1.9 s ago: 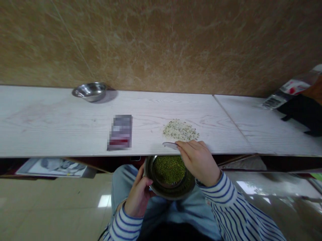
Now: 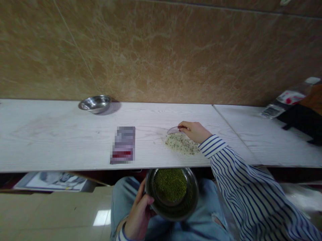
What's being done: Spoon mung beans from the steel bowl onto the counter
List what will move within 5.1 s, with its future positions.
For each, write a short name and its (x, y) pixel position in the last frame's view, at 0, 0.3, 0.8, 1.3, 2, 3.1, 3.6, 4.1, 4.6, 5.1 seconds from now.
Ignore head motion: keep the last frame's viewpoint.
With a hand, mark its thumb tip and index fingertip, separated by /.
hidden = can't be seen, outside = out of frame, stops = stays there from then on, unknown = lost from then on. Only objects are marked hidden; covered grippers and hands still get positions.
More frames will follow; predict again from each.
steel bowl of mung beans: (172, 192) (173, 193) (175, 192) (177, 193) (177, 194) (178, 194) (178, 194) (178, 193) (180, 194) (181, 194)
clear plastic scraper: (174, 131) (173, 134) (174, 139) (174, 144) (175, 147) (181, 152) (181, 157) (179, 147) (185, 148) (187, 153)
left hand: (152, 197)/(149, 178) (154, 197)/(149, 177) (156, 198)/(151, 178) (157, 198)/(153, 178) (158, 200)/(153, 178) (160, 200)/(156, 179) (160, 200)/(155, 178) (160, 198)/(155, 179) (161, 200)/(157, 179) (163, 200)/(158, 179)
right hand: (181, 129)/(177, 128) (182, 132)/(177, 132) (183, 137)/(178, 136) (183, 141)/(178, 141) (185, 147)/(180, 144) (191, 152)/(185, 149) (191, 158)/(185, 154) (187, 147)/(182, 143) (194, 150)/(189, 146) (198, 157)/(193, 152)

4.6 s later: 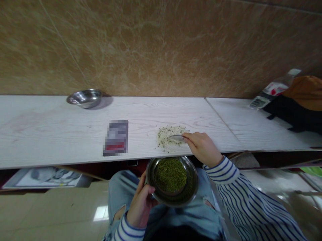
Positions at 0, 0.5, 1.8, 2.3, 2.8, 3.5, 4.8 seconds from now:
clear plastic scraper: (177, 138) (179, 143) (190, 149) (190, 150) (187, 152) (178, 152) (171, 150)
right hand: (185, 139)/(181, 136) (188, 145)/(184, 141) (201, 153)/(196, 148) (201, 153)/(196, 149) (197, 155)/(192, 150) (189, 154)/(183, 149) (181, 153)/(177, 148)

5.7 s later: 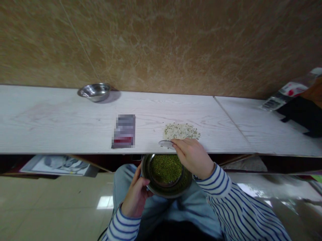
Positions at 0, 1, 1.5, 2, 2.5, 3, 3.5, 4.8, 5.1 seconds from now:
steel bowl of mung beans: (167, 175) (168, 173) (169, 173) (170, 173) (170, 173) (172, 175) (175, 175) (178, 176) (179, 177)
clear plastic scraper: (166, 144) (173, 132) (178, 126) (173, 132) (177, 137) (179, 140) (185, 140) (187, 135) (192, 132)
left hand: (149, 179)/(146, 161) (150, 175)/(147, 160) (153, 175)/(149, 159) (152, 175)/(148, 160) (153, 176)/(149, 160) (154, 177)/(150, 160) (157, 177)/(153, 160) (161, 179)/(157, 163) (161, 180)/(157, 163)
right hand: (175, 146)/(170, 142) (180, 133)/(177, 129) (186, 127)/(183, 124) (183, 134)/(177, 131) (187, 139)/(181, 136) (190, 144)/(183, 141) (196, 145)/(191, 140) (199, 140)/(193, 136) (203, 136)/(199, 132)

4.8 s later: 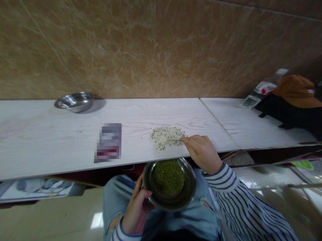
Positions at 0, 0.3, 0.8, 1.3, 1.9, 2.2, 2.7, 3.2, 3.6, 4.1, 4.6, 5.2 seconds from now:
clear plastic scraper: (175, 140) (180, 136) (173, 143) (187, 147) (191, 154) (191, 153) (186, 155) (183, 155) (184, 153) (182, 155) (178, 155) (177, 153)
right hand: (186, 143)/(180, 140) (189, 139)/(186, 135) (184, 148)/(179, 144) (197, 153)/(192, 148) (203, 159)/(197, 155) (204, 157)/(198, 152) (198, 161)/(192, 155) (195, 160)/(189, 155) (196, 158)/(190, 153) (194, 159)/(187, 154) (190, 160)/(184, 155) (188, 158)/(182, 152)

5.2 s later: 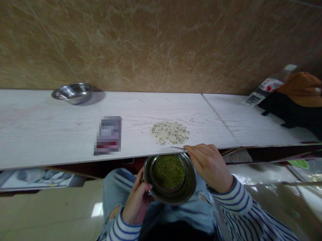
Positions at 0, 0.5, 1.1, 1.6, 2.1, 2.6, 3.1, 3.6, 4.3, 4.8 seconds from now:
clear plastic scraper: (178, 148) (175, 136) (181, 135) (182, 137) (178, 143) (181, 147) (182, 149) (181, 149) (179, 147) (176, 150)
right hand: (189, 153)/(183, 147) (187, 139)/(181, 135) (191, 139)/(187, 135) (191, 142)/(188, 138) (189, 148)/(184, 143) (191, 152)/(186, 147) (194, 153)/(188, 149) (192, 154)/(187, 149) (191, 152)/(185, 147) (188, 154)/(181, 149)

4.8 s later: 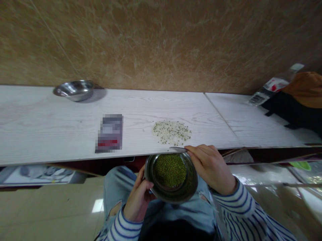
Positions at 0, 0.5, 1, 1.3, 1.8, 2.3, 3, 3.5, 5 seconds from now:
steel bowl of mung beans: (171, 177) (168, 176) (168, 177) (167, 176) stops
clear plastic scraper: (178, 149) (172, 150) (161, 145) (168, 137) (157, 113) (153, 126) (159, 138) (164, 140) (165, 137)
left hand: (152, 182)/(149, 163) (150, 182)/(146, 164) (149, 181)/(146, 163) (149, 180)/(146, 163) (146, 181)/(143, 163) (144, 182)/(140, 164) (144, 183)/(140, 164) (146, 183)/(142, 164) (146, 183)/(143, 165)
right hand: (190, 153)/(183, 149) (183, 153)/(177, 148) (171, 148)/(167, 143) (176, 141)/(172, 136) (165, 110)/(162, 111) (158, 120)/(157, 122) (166, 131)/(162, 133) (172, 134)/(167, 137) (172, 137)/(168, 134)

